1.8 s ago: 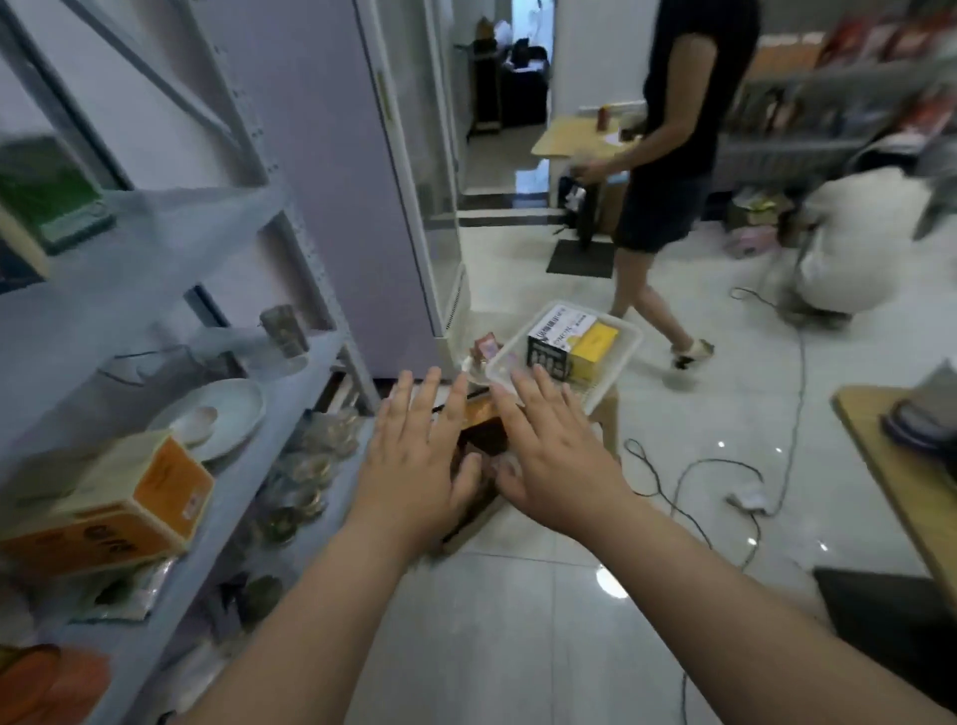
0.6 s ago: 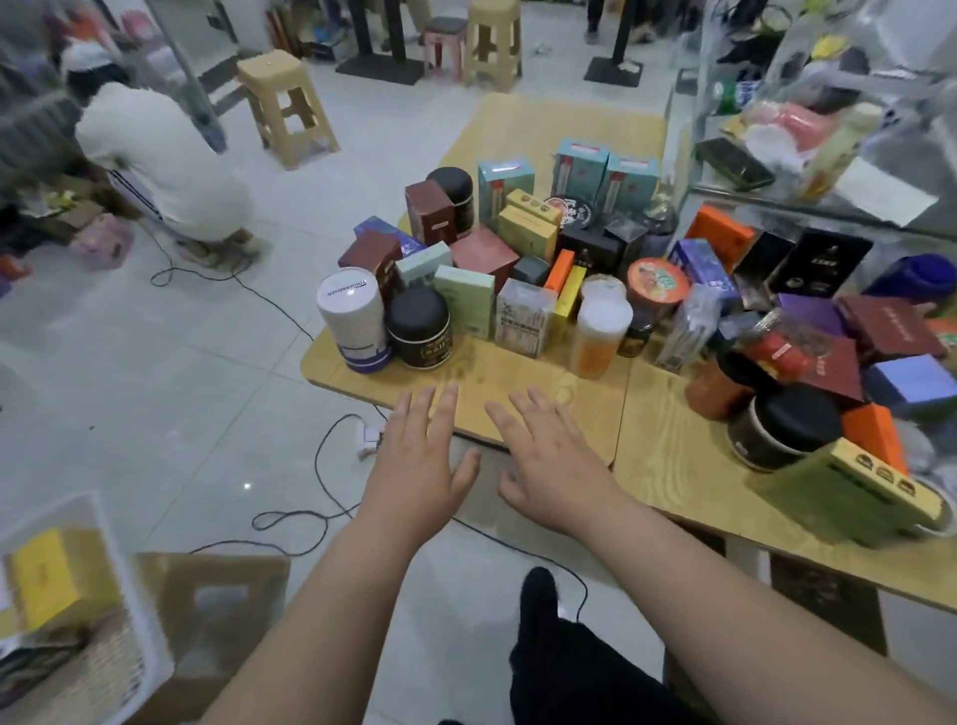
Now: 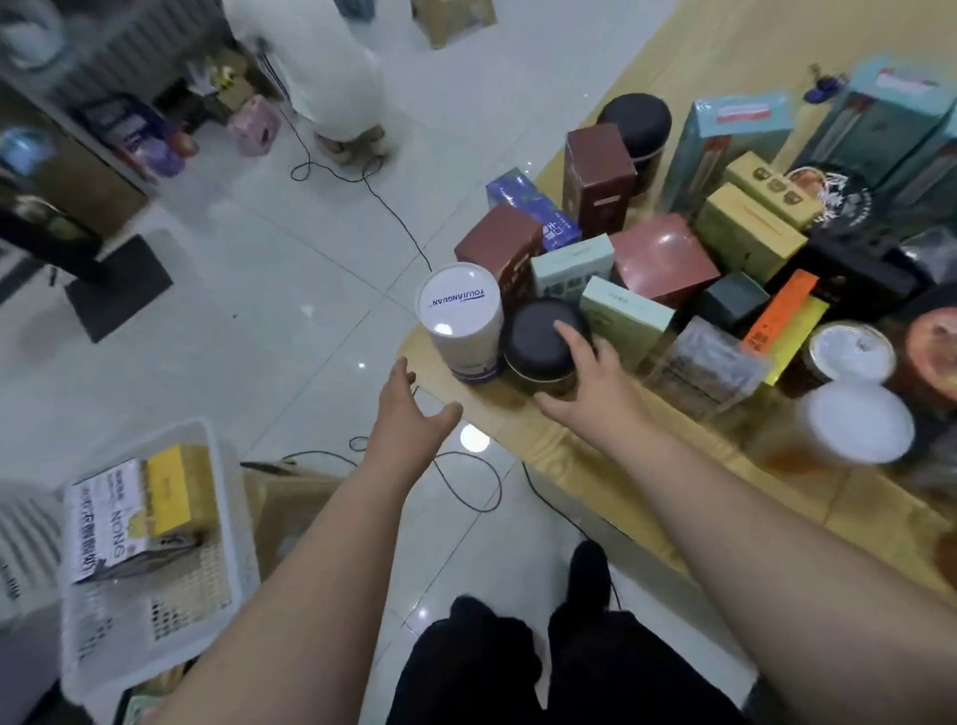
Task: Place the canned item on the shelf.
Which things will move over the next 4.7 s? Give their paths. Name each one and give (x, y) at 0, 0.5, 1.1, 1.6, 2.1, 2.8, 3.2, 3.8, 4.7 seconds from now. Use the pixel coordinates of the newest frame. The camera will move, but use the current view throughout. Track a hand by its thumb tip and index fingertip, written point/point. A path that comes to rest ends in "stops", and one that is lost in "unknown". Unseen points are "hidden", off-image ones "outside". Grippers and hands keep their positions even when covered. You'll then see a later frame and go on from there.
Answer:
white and blue canister: (464, 321) (457, 326) (429, 376) (150, 661) hidden hidden hidden hidden hidden
black jar with white trim: (541, 347) (537, 373) (522, 417) (355, 516) outside hidden hidden hidden hidden
left hand: (458, 401)/(404, 355) (483, 376)/(458, 332) (435, 412)/(439, 383) (120, 710)/(217, 602) unknown
right hand: (536, 393)/(560, 318) (512, 419)/(566, 340) (505, 430)/(533, 385) (319, 546)/(322, 516) unknown

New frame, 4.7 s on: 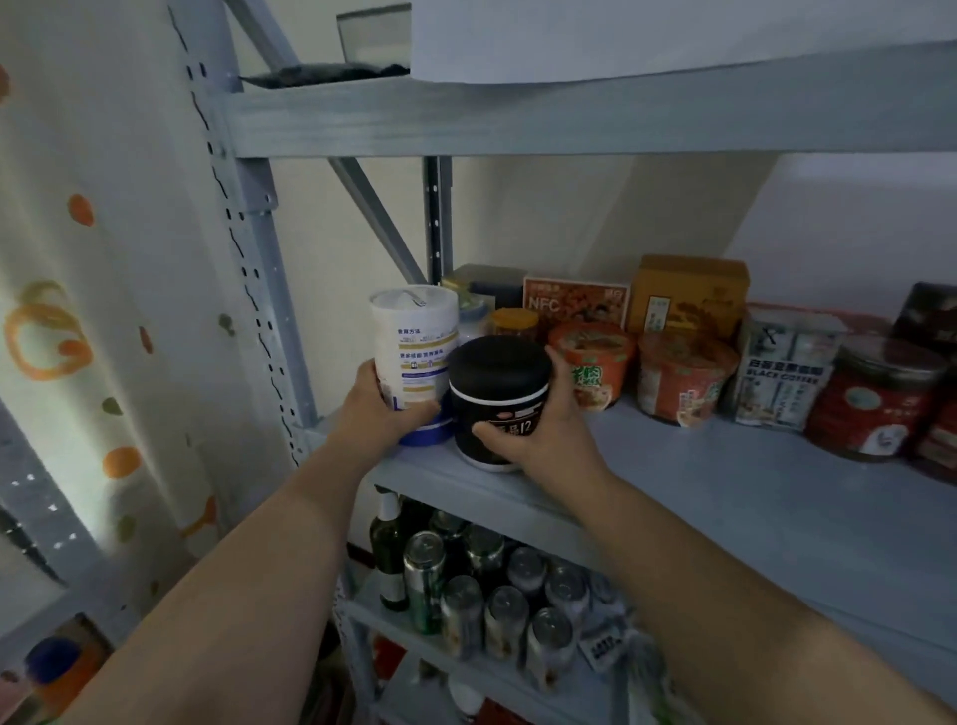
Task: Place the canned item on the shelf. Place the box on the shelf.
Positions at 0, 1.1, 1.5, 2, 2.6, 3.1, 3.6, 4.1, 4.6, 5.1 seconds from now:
white and blue canister: (416, 363) (415, 349) (419, 335) stops
black jar with white trim: (499, 401) (492, 383) (489, 371) stops
left hand: (436, 408)/(392, 367) (435, 409)/(394, 380) (421, 453)/(397, 448) outside unknown
right hand: (473, 431)/(540, 345) (466, 434)/(541, 361) (522, 472)/(572, 422) outside unknown

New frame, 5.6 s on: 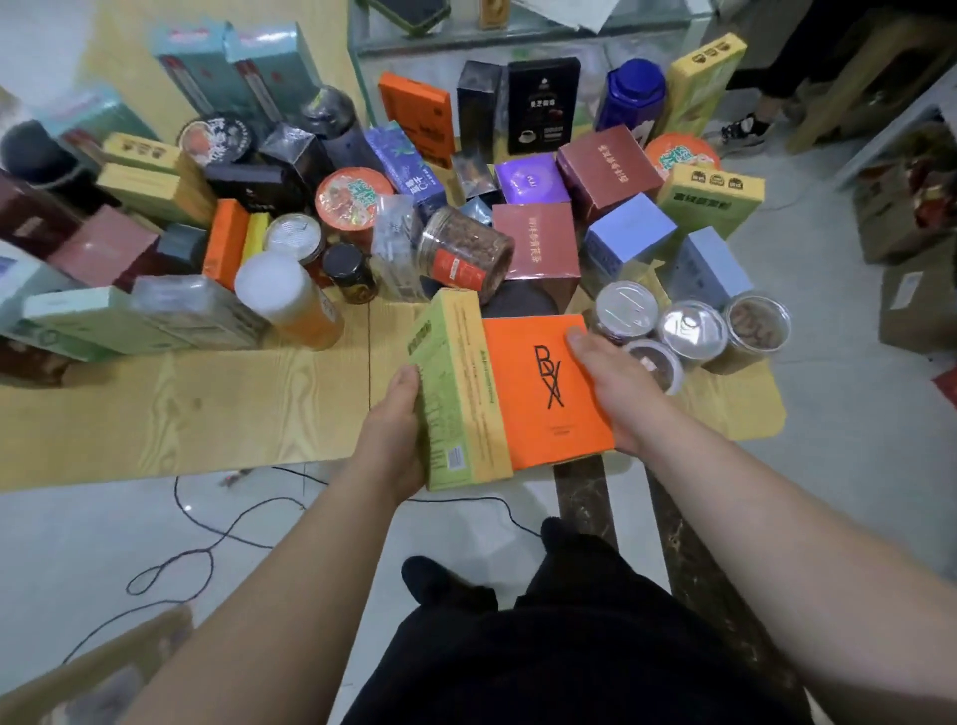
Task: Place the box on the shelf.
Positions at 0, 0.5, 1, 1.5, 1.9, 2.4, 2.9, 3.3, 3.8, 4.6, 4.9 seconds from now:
green and yellow vegetable powder box: (456, 389) (361, 519) outside hidden hidden hidden hidden hidden hidden hidden hidden
orange BYX box: (547, 389) (432, 464) outside hidden hidden hidden hidden hidden hidden hidden hidden
left hand: (412, 370)/(444, 377) (284, 551)/(365, 496) outside unknown
right hand: (567, 328)/(550, 342) (421, 413)/(405, 438) outside unknown

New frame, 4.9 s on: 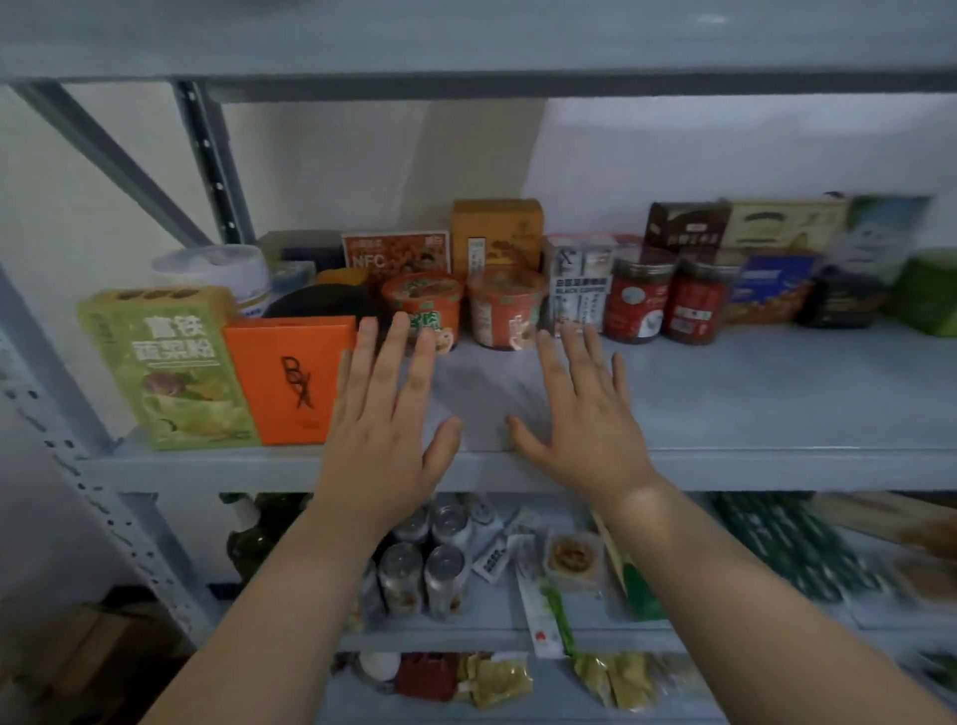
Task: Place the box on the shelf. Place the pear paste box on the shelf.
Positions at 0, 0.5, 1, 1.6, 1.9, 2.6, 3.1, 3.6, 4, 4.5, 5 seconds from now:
left hand: (449, 409)/(417, 333) (796, 418)/(774, 341) outside outside unknown
right hand: (510, 413)/(547, 334) (856, 416)/(889, 339) outside outside unknown

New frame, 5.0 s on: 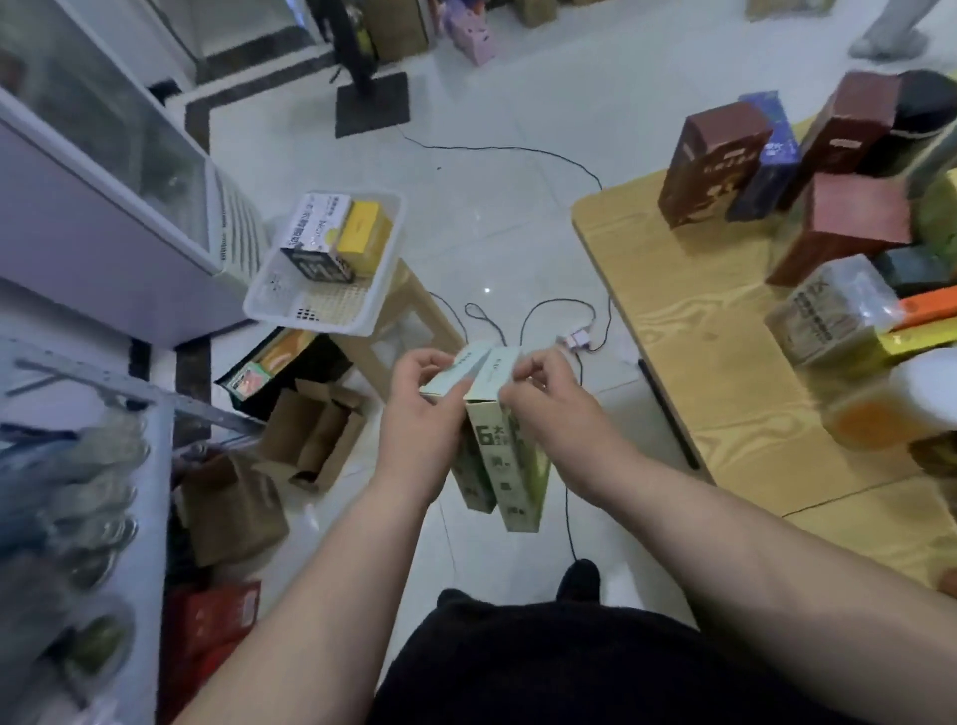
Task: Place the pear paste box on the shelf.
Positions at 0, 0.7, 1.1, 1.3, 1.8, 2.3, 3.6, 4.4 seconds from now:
pale blue pear paste box: (464, 426) outside outside outside hidden hidden hidden hidden
light green pear paste box: (510, 441) outside outside outside hidden hidden hidden hidden
left hand: (469, 378)/(453, 364) outside outside unknown
right hand: (497, 390)/(510, 377) outside outside outside unknown

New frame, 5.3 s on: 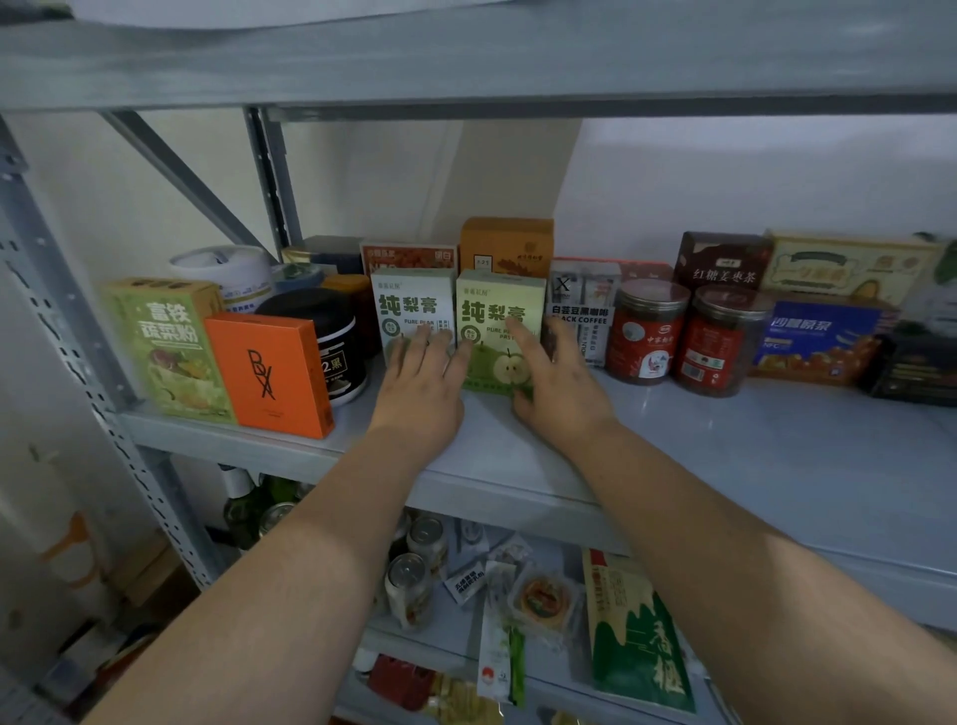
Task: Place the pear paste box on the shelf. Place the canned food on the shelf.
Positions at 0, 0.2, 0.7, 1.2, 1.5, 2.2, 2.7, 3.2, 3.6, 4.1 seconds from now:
left hand: (452, 395)/(461, 338) (465, 402)/(469, 343) (700, 507)/(703, 425) outside unknown
right hand: (518, 397)/(513, 318) (527, 392)/(544, 314) (715, 521)/(757, 435) outside unknown

